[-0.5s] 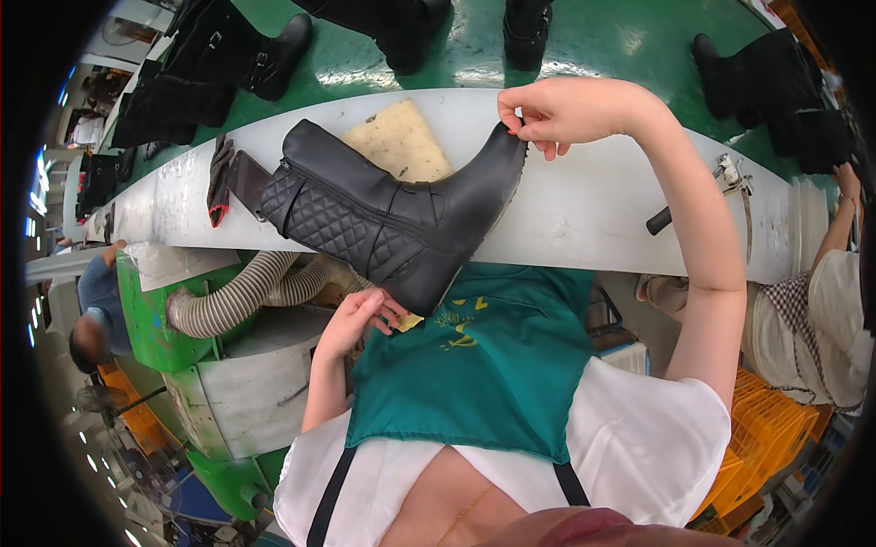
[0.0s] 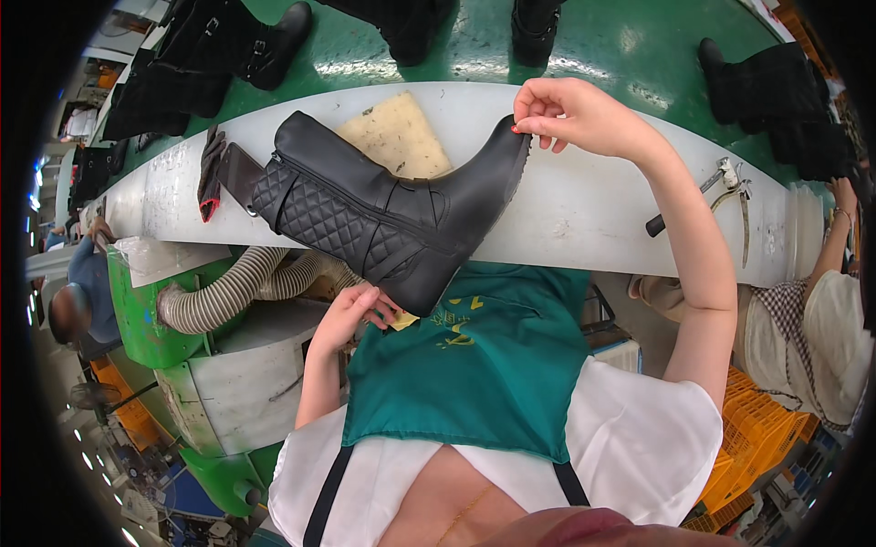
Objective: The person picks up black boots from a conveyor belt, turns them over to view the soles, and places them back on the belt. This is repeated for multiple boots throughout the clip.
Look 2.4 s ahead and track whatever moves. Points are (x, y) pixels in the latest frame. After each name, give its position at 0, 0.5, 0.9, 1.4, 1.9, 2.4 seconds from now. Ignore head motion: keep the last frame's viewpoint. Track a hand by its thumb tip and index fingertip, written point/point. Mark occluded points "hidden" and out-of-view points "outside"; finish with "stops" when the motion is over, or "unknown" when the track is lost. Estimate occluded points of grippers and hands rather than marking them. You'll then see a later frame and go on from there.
black quilted boot: (385, 212) (383, 210) (381, 200) (344, 216) (223, 209) (119, 234)
left hand: (375, 288)/(386, 306) (349, 279)/(378, 288) (363, 271)/(373, 276) (379, 267)/(364, 240) (193, 256)/(202, 223) (132, 253)/(141, 261)
right hand: (521, 124)/(527, 124) (522, 118)/(519, 106) (552, 132)/(529, 124) (555, 142)/(544, 110) (510, 191)/(496, 121) (599, 149)/(585, 101)

